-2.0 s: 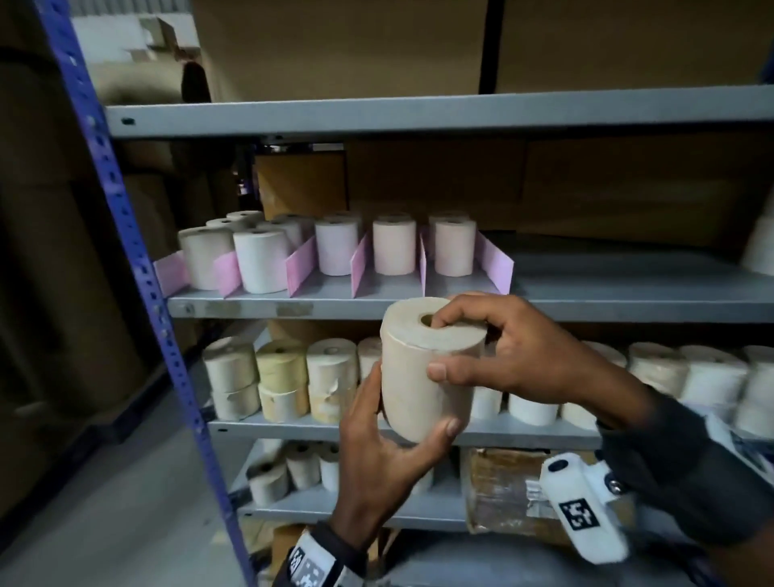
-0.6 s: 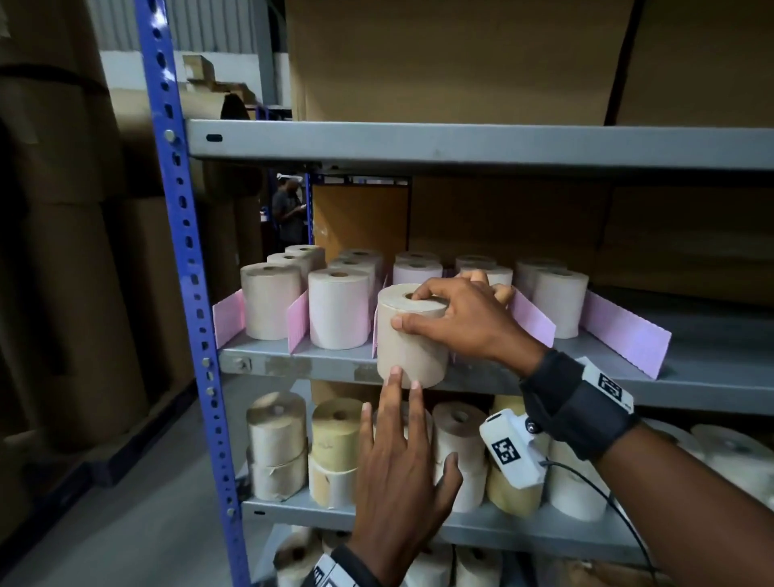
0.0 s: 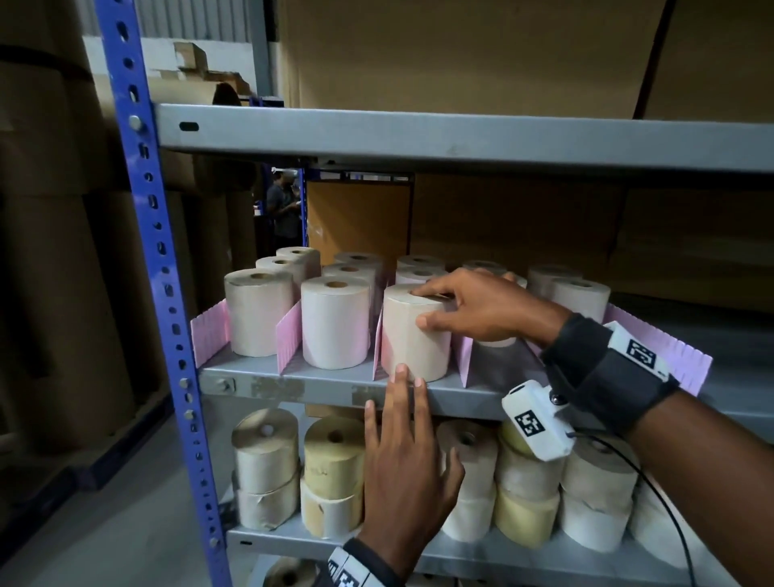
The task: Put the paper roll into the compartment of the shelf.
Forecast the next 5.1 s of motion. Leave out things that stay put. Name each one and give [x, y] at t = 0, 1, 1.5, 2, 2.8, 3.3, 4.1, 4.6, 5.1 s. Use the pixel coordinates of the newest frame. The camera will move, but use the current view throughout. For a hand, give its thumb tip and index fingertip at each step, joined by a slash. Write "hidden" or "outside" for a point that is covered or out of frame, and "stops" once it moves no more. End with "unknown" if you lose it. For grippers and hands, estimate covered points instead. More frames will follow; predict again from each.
left hand: [454, 460]/[418, 388] [452, 465]/[419, 389] [434, 519]/[415, 433] outside outside outside outside outside outside
right hand: [418, 316]/[411, 287] [420, 315]/[414, 287] [464, 392]/[454, 340] outside outside outside outside outside outside

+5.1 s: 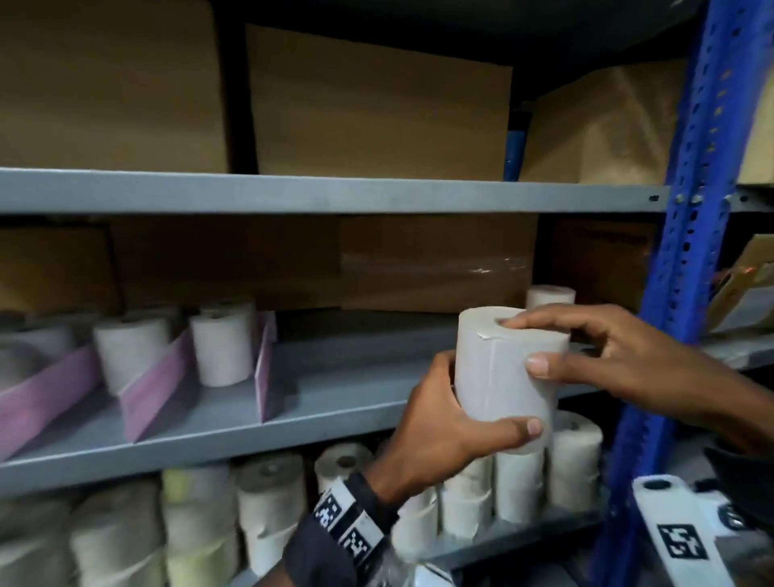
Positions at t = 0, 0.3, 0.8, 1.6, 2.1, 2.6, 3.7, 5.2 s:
white paper roll: [509, 378] [392, 481] outside outside [59, 400] [91, 384] stops
left hand: [533, 434]/[483, 353] [414, 551]/[365, 437] outside outside/[21, 540] [102, 549]/[73, 461] [113, 549]/[87, 459] outside/[61, 497] [549, 342]/[538, 329]
right hand: [528, 371]/[503, 329] [414, 498]/[375, 424] outside outside [18, 390]/[54, 370] [70, 373]/[87, 354] [54, 491]/[82, 425] [571, 334]/[580, 311]

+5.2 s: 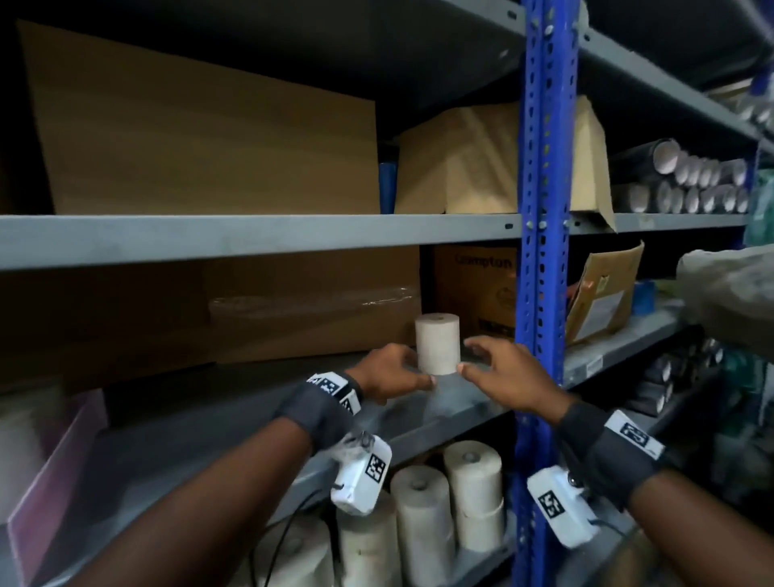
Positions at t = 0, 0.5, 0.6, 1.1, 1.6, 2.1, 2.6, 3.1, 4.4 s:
off-white paper roll: [438, 344] [436, 343] [436, 343] [438, 337] [432, 393] outside hidden outside outside
left hand: [435, 379]/[425, 365] [428, 348]/[420, 350] [431, 349]/[423, 350] [442, 359]/[437, 350] [440, 439]/[424, 373] outside unknown
right hand: [456, 366]/[462, 340] [440, 331]/[441, 316] [435, 333]/[435, 316] [435, 333]/[433, 309] [449, 401]/[426, 349] unknown

